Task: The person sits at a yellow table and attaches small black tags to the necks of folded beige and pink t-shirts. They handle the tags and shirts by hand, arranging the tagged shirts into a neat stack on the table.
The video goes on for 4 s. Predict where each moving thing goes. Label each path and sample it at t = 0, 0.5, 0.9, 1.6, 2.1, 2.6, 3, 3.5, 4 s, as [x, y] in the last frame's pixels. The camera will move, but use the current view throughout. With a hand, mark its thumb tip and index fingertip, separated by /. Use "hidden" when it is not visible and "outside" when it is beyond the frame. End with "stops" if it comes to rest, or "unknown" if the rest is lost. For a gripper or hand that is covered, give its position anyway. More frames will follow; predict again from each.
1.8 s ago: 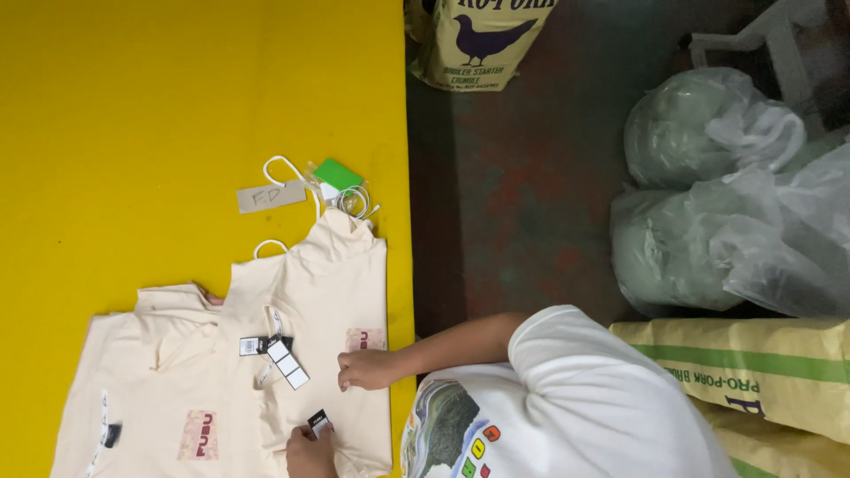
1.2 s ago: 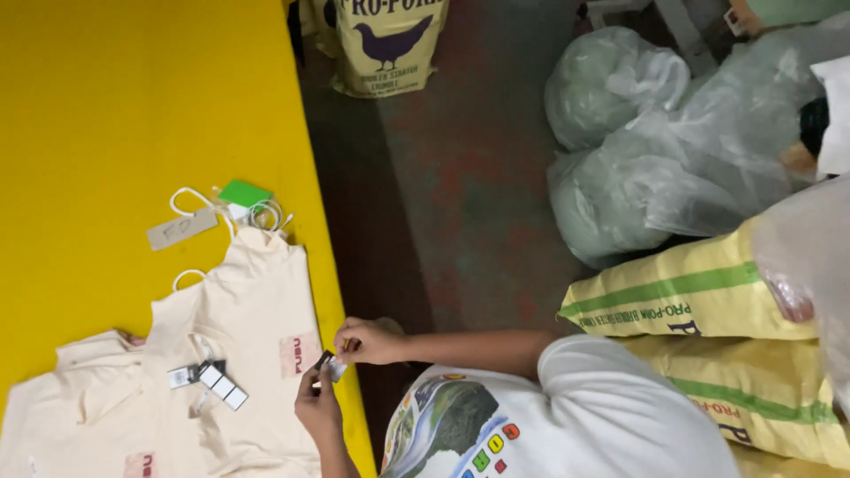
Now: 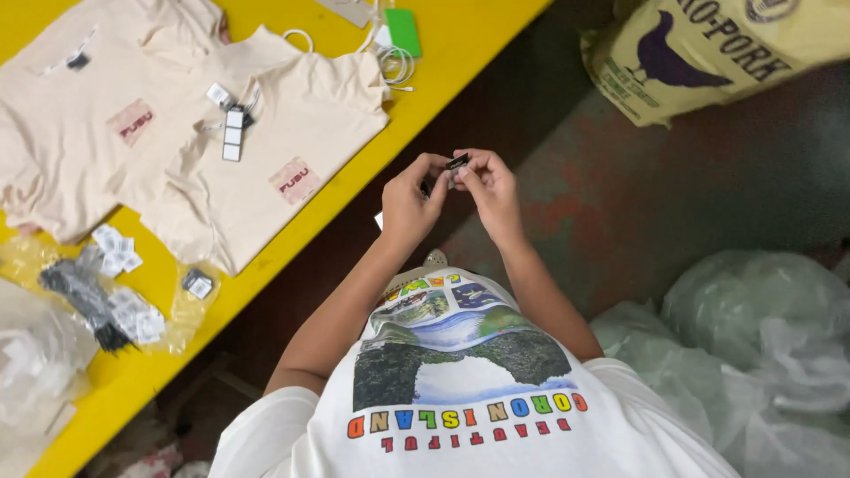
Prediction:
small black barcode tag: [457, 165] [398, 190] [278, 218] [146, 203] [125, 156] [128, 85] [128, 59] [117, 69] [125, 74]
long black tag with white squares: [402, 203] [364, 234] [293, 231] [154, 219] [166, 188] [171, 107] [173, 76] [163, 83] [171, 87]
left hand: [448, 177]/[449, 167] [331, 190]/[351, 181] [241, 192]/[232, 186] [102, 195]/[90, 186] [104, 148]/[102, 138] [74, 82]/[44, 67] [84, 73]/[72, 64] [77, 70]/[66, 62] [72, 67]/[63, 60]
right hand: [461, 167]/[464, 172] [397, 177]/[407, 173] [264, 204]/[272, 188] [122, 194]/[133, 176] [93, 145]/[97, 133] [112, 68]/[108, 60] [113, 43]/[104, 45] [97, 55]/[88, 55] [109, 59]/[101, 56]

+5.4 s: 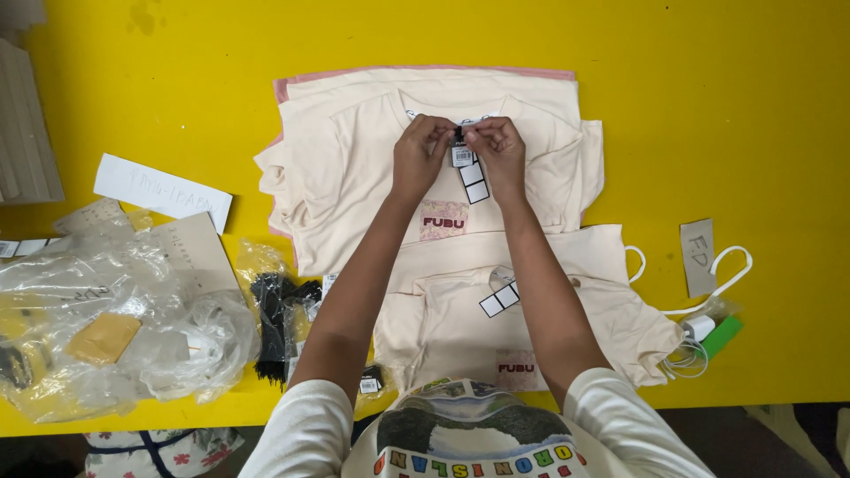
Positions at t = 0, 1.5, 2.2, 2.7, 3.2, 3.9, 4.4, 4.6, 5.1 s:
long black tag with white squares: [473, 179] [479, 180] [479, 180] [482, 177] [501, 203] [525, 237] stops
beige FUBU t-shirt: [442, 186] [442, 186] [446, 189] [447, 183] [520, 234] [521, 322] [511, 331] stops
beige FUBU t-shirt: hidden hidden hidden [444, 413] [444, 413] [444, 413] [444, 413] [412, 264] [412, 206]
left hand: [451, 134]/[453, 127] [398, 295]/[372, 270] [331, 257]/[313, 264] [288, 203]/[299, 181] [254, 307]/[254, 232] [409, 402]/[404, 388] [408, 222]/[410, 203] [402, 168]/[396, 146] [375, 116]/[382, 68]
right hand: [469, 130]/[478, 124] [598, 262]/[603, 252] [561, 255]/[572, 250] [606, 207]/[609, 209] unknown

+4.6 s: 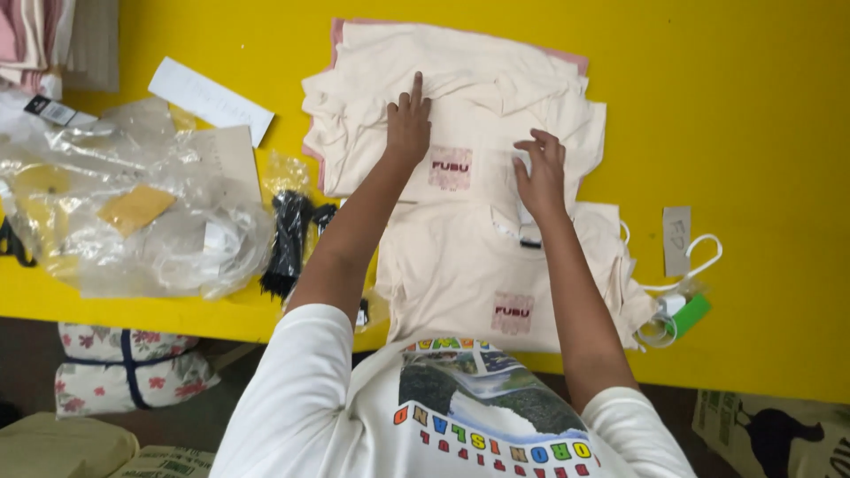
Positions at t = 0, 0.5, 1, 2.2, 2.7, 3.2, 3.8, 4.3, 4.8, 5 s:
beige FUBU t-shirt: [454, 130] [460, 87] [456, 116] [426, 191] [426, 191] [426, 191] hidden hidden hidden hidden
left hand: [429, 123]/[427, 102] [415, 69]/[431, 25] [389, 197]/[384, 169] [274, 295]/[264, 292] [279, 306]/[270, 299] [283, 299]/[270, 280] [281, 276]/[281, 272] [271, 302]/[259, 292] [350, 328]/[348, 305] [351, 326]/[350, 306]
right hand: [518, 159]/[516, 146] [491, 78]/[504, 48] [467, 106]/[465, 83] [384, 272]/[376, 272] [278, 300]/[277, 302] [248, 327]/[248, 331] [266, 347]/[254, 344] [337, 297]/[335, 295] [366, 321]/[373, 306] [362, 322]/[370, 308]

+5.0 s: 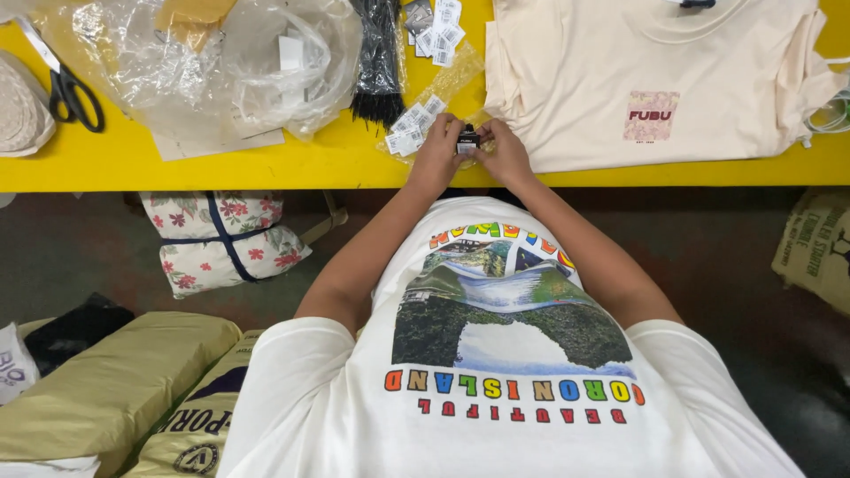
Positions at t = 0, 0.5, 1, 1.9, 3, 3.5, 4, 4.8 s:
small black barcode tag: hidden hidden [455, 127] [439, 124] [465, 127] [468, 130] [470, 139] [366, 124]
left hand: [464, 155]/[464, 129] [461, 142]/[462, 132] [463, 136]/[460, 125] [429, 125]/[439, 118] [460, 131]/[462, 122] [293, 57]/[302, 46] [293, 47]/[275, 49] [277, 42]/[266, 44]
right hand: [472, 152]/[479, 135] [478, 139]/[483, 132] [480, 137]/[484, 130] [485, 137]/[493, 118] [477, 119]/[489, 109] [481, 123]/[479, 125] [482, 129]/[482, 129] [371, 138]/[374, 136]

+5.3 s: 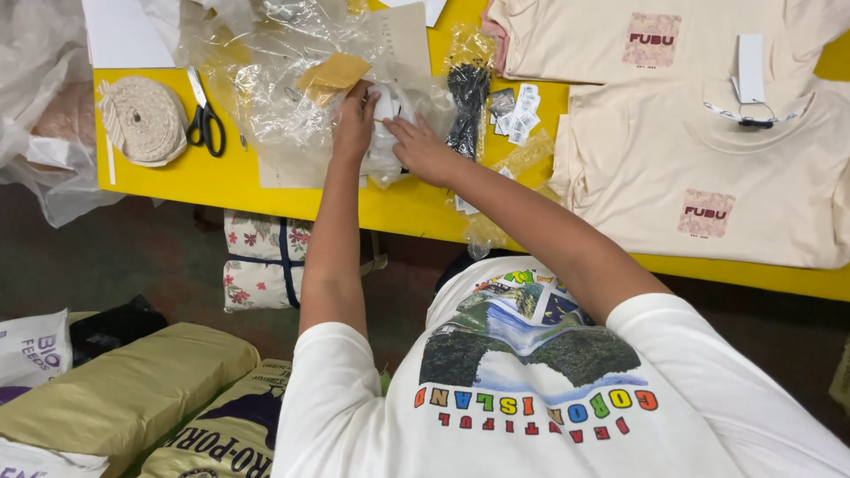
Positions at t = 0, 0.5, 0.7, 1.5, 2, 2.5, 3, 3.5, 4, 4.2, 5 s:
small black barcode tag: hidden hidden hidden [474, 161] [550, 138] [612, 141] [654, 130] [617, 113] outside outside outside
long black tag with white squares: [382, 104] [378, 96] [377, 93] [415, 126] [530, 138] [613, 132] [648, 116] [603, 99] [736, 13] outside outside
black string tag fastener: hidden hidden hidden [477, 147] [562, 122] [618, 117] [670, 102] [620, 95] outside outside outside
left hand: [376, 92]/[377, 91] [371, 77]/[370, 74] [367, 73]/[366, 69] [408, 84]/[450, 72] [546, 99]/[571, 92] [630, 91]/[660, 85] [663, 97]/[677, 87] [589, 77]/[592, 84] [606, 22]/[608, 7] outside outside
right hand: [411, 158]/[403, 150] [406, 161]/[398, 158] [407, 155]/[399, 153] [480, 153]/[481, 146] [560, 128]/[573, 118] [628, 122]/[645, 116] [663, 112]/[681, 103] [617, 101]/[620, 93] outside outside outside

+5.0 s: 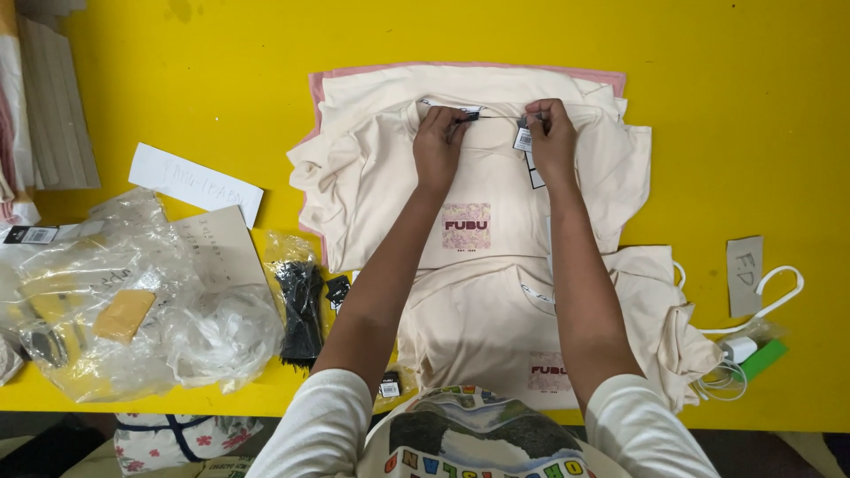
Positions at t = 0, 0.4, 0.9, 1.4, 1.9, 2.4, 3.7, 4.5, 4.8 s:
small black barcode tag: [523, 135] [503, 144] [492, 167] [484, 142] [489, 126] [479, 122] [493, 127] [519, 201] [519, 201]
long black tag with white squares: [535, 166] [514, 165] [496, 156] [500, 162] [499, 157] [497, 161] [497, 161] [483, 161] [483, 161]
black string tag fastener: [501, 118] [490, 122] [506, 131] [479, 127] [485, 111] [487, 110] [491, 117] [484, 125] [484, 125]
left hand: [464, 125]/[465, 120] [467, 126]/[466, 115] [442, 135]/[441, 132] [463, 137]/[458, 133] [467, 122]/[464, 119] [482, 116]/[482, 108] [485, 120]/[484, 117] [466, 133]/[463, 134] [457, 224]/[449, 206]
right hand: [532, 118]/[528, 110] [504, 119]/[502, 110] [522, 132]/[520, 128] [512, 135]/[515, 131] [523, 103]/[530, 92] [492, 114]/[492, 104] [490, 120]/[494, 113] [502, 171]/[509, 152] [570, 200]/[579, 191]

